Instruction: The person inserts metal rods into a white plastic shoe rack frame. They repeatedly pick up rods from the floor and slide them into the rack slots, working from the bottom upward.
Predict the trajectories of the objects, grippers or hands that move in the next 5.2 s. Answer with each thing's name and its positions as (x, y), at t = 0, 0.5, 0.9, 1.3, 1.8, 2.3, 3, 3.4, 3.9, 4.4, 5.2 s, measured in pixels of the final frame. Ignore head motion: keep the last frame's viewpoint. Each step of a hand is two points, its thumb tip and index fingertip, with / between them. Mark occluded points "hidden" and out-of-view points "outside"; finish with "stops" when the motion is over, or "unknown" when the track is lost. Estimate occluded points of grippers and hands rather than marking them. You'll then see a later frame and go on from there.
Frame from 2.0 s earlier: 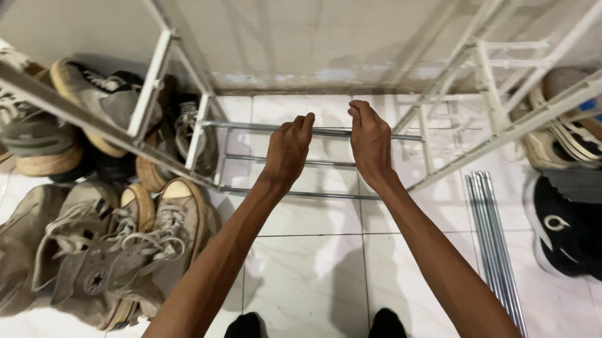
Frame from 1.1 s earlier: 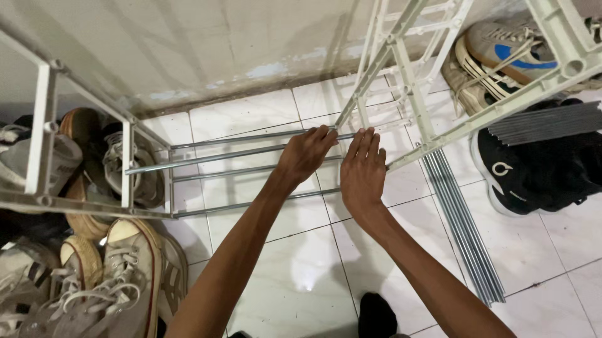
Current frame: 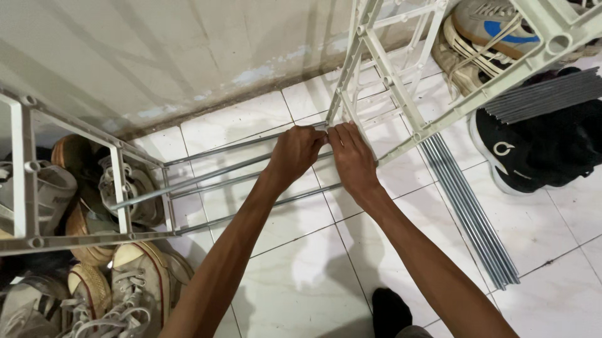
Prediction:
silver metal rod: (235, 167) (227, 157) (244, 159) (241, 154) (236, 153) (236, 155) (232, 157) (234, 160) (230, 156) (234, 162) (237, 158)
left hand: (326, 138)/(320, 143) (327, 140)/(318, 143) (301, 147)/(310, 136) (308, 141)/(308, 139) (318, 142)/(311, 139) (265, 153)/(259, 148) (264, 154)/(255, 156) (267, 157)/(263, 150) (266, 152)/(262, 150) (269, 158)/(268, 153) (275, 154)/(271, 151)
right hand: (338, 146)/(332, 129) (335, 142)/(329, 138) (320, 142)/(319, 132) (324, 143)/(318, 134) (319, 140)/(319, 133) (292, 148)/(293, 138) (287, 146)/(292, 145) (290, 151)/(294, 144) (289, 148)/(294, 144) (292, 154)/(293, 146) (289, 149)/(297, 148)

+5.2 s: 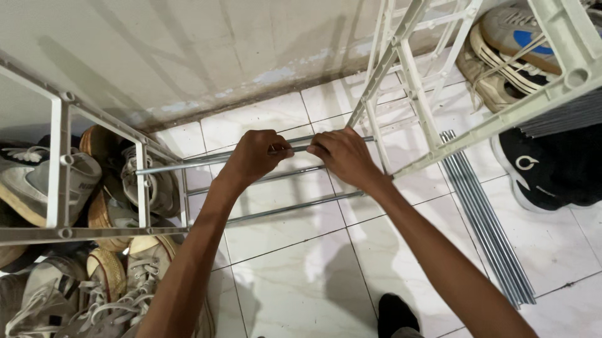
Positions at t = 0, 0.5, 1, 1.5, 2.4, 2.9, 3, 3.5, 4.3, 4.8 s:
silver metal rod: (256, 155) (258, 161) (257, 165) (260, 162) (257, 166) (263, 162) (256, 163) (260, 166) (259, 173) (224, 182)
left hand: (294, 153)/(290, 149) (311, 154)/(310, 147) (318, 152)/(311, 151) (321, 151)/(315, 146) (322, 147)/(312, 154) (323, 152)/(325, 140) (327, 150)/(324, 140) (324, 147)/(321, 152) (329, 151)/(321, 150) (290, 148)/(284, 164)
right hand: (308, 148)/(316, 147) (347, 159)/(374, 128) (354, 158)/(374, 126) (353, 156)/(373, 124) (359, 155)/(377, 124) (351, 159)/(365, 119) (349, 159)/(365, 118) (348, 160)/(366, 119) (349, 158)/(371, 117) (349, 154)/(371, 118)

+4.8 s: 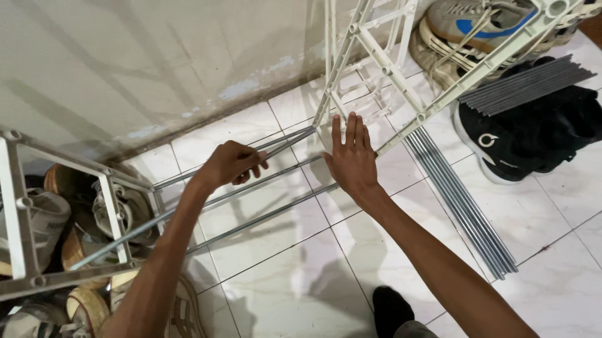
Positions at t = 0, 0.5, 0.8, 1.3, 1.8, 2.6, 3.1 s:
silver metal rod: (202, 195) (226, 190) (237, 193) (248, 200) (270, 193) (420, 198) (452, 197)
left hand: (264, 154)/(261, 171) (285, 154)/(284, 162) (301, 171)/(295, 179) (319, 177)/(311, 182) (330, 192)/(323, 190) (403, 198)/(405, 194) (439, 188)/(443, 190)
right hand: (324, 154)/(339, 117) (334, 146)/(334, 139) (322, 159)/(323, 155) (333, 183)/(336, 173) (347, 195)/(338, 184) (452, 211)/(456, 203) (478, 227)/(480, 221)

